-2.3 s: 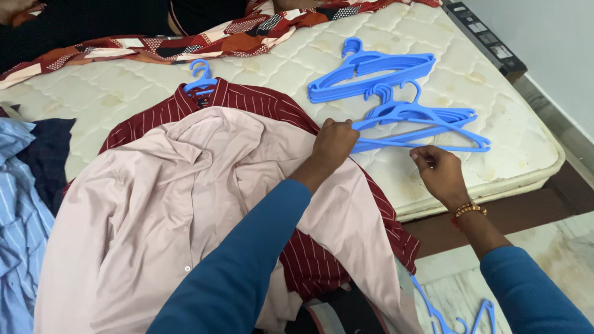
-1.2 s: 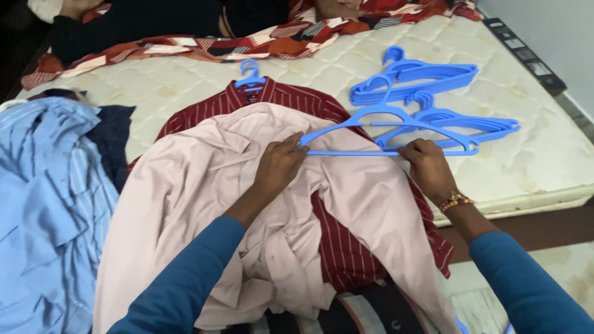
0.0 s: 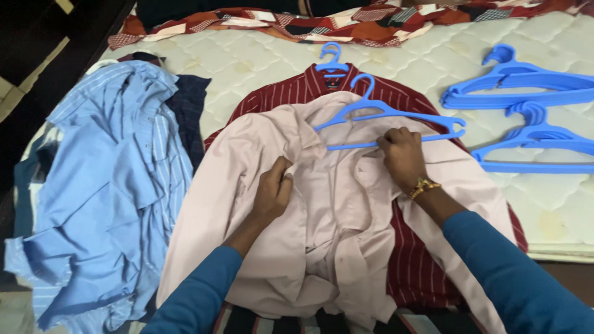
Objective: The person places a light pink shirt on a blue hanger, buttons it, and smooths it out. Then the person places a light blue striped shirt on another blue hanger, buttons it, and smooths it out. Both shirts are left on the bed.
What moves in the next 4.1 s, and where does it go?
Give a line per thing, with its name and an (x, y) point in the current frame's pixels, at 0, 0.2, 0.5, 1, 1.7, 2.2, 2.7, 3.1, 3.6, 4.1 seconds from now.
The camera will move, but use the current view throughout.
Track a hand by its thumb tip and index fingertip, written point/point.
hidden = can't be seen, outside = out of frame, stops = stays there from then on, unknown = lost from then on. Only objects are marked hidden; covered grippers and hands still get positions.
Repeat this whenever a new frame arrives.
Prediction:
blue plastic hanger: (371, 106) (345, 105) (344, 88) (322, 92) (317, 90) (318, 89) (328, 98) stops
light pink shirt: (320, 199) (328, 200) (325, 189) (327, 181) (322, 186) (322, 174) (335, 184) (331, 189) (327, 198) (327, 208)
left hand: (288, 175)/(290, 170) (303, 186)/(305, 177) (313, 187)/(314, 182) (321, 149)/(317, 154) (316, 132)/(322, 127) (331, 129)/(334, 122) (330, 146)/(324, 123) (311, 163)/(307, 163) (306, 202)/(300, 196) (306, 227)/(301, 225)
right hand: (388, 150)/(378, 143) (361, 146)/(352, 138) (352, 131)/(346, 125) (338, 137)/(331, 124) (393, 112)/(398, 116) (380, 75)/(388, 76) (345, 146)/(346, 146) (341, 160)/(345, 142) (357, 182)/(369, 172) (361, 182)/(361, 184)

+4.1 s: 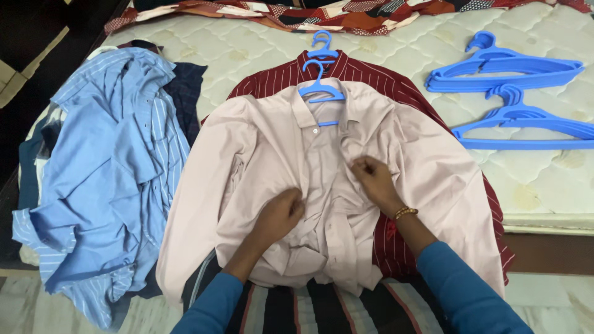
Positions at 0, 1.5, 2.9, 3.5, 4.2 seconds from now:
left hand: (302, 206)/(297, 204) (319, 137)/(317, 140) (325, 138)/(325, 142) (326, 135)/(327, 141) (326, 140)/(328, 140)
right hand: (353, 165)/(354, 167) (356, 133)/(357, 130) (343, 136)/(349, 135) (332, 143)/(331, 147) (334, 141)/(331, 144)

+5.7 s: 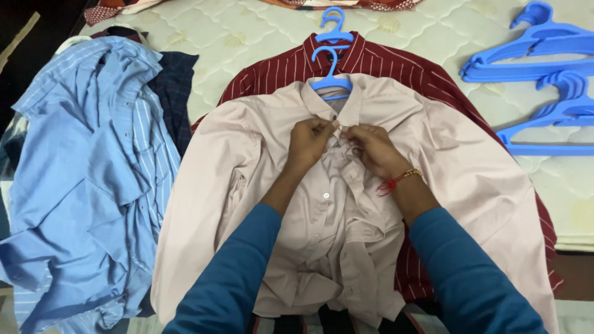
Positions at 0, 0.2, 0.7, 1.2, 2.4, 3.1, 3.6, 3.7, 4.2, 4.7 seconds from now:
blue plastic hanger: (330, 83) (330, 83) (330, 83) (327, 82) (326, 71) (326, 12) (323, 46) stops
light pink shirt: (332, 195) (332, 193) (326, 193) (328, 191) (324, 182) (325, 163) (322, 174) (322, 174) (324, 184) (328, 176)
left hand: (337, 123)/(334, 130) (336, 127)/(336, 131) (292, 118)/(289, 110) (278, 131)/(267, 95) (264, 121)/(250, 91) (245, 82)/(218, 64) (310, 170)/(298, 157) (320, 193)/(302, 184) (307, 189)/(298, 191) (330, 166)/(319, 169)
right hand: (348, 131)/(345, 135) (349, 129)/(344, 132) (377, 109)/(379, 100) (394, 127)/(400, 102) (397, 102)/(396, 97) (406, 41)/(416, 36) (360, 120)/(366, 110) (331, 172)/(345, 167) (397, 186)/(409, 194) (364, 137)/(359, 129)

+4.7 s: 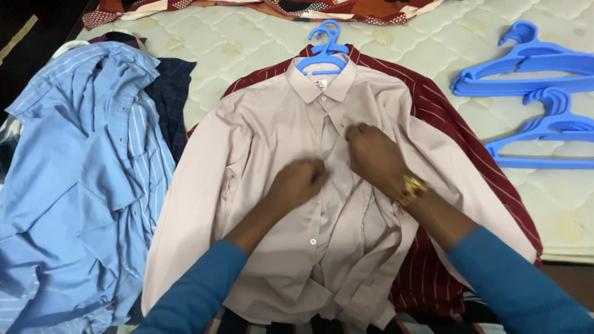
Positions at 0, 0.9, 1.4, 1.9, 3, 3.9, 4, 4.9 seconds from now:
light pink shirt: (325, 186) (325, 182) (325, 183) (323, 185) (324, 186) (323, 198) stops
left hand: (327, 176)/(316, 179) (327, 130)/(325, 135) (326, 135)/(327, 136) (326, 142)/(328, 140) (327, 139)/(324, 138) (319, 173)/(314, 159) (322, 169)/(319, 159) (253, 143)/(246, 137)
right hand: (360, 148)/(356, 140) (333, 127)/(333, 134) (332, 136)/(332, 137) (332, 136)/(332, 138) (333, 138)/(330, 137) (334, 168)/(337, 163) (330, 166)/(336, 162) (334, 171)/(335, 170)

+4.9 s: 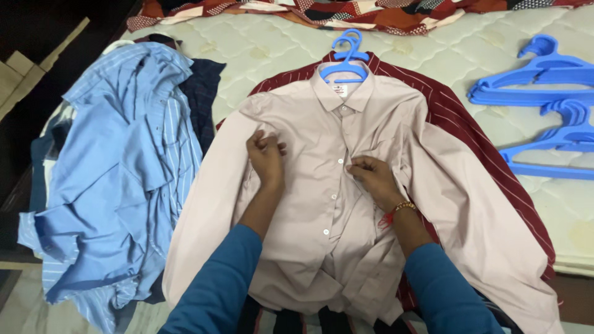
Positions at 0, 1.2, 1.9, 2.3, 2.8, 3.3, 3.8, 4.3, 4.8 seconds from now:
left hand: (274, 136)/(268, 130) (340, 162)/(338, 163) (343, 160)/(337, 172) (340, 158)/(336, 169) (335, 163)/(331, 168) (335, 163)/(331, 168) (328, 190)/(326, 182) (330, 198)/(326, 199) (333, 194)/(334, 197)
right hand: (348, 168)/(349, 167) (347, 165)/(344, 166) (345, 164)/(345, 168) (343, 163)/(343, 167) (340, 169)/(341, 171) (346, 165)/(343, 167) (357, 192)/(357, 176) (354, 196)/(359, 191) (340, 196)/(339, 195)

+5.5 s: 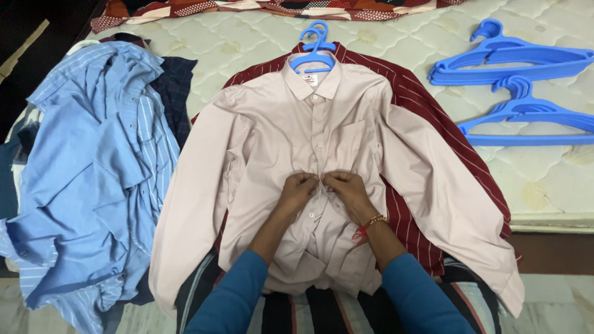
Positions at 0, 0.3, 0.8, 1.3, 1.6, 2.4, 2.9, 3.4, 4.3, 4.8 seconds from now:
left hand: (317, 180)/(320, 181) (314, 175)/(316, 182) (316, 177)/(314, 180) (276, 174)/(273, 157) (266, 165)/(266, 164) (305, 155)/(298, 138) (322, 178)/(316, 170) (320, 178)/(314, 178) (319, 179)/(320, 178) (320, 179)/(321, 177)
right hand: (326, 179)/(322, 179) (322, 181)/(320, 181) (325, 179)/(322, 181) (358, 178)/(352, 161) (364, 166)/(361, 159) (338, 153)/(339, 140) (342, 167)/(344, 152) (334, 169)/(337, 169) (323, 180)/(321, 174) (325, 181)/(326, 178)

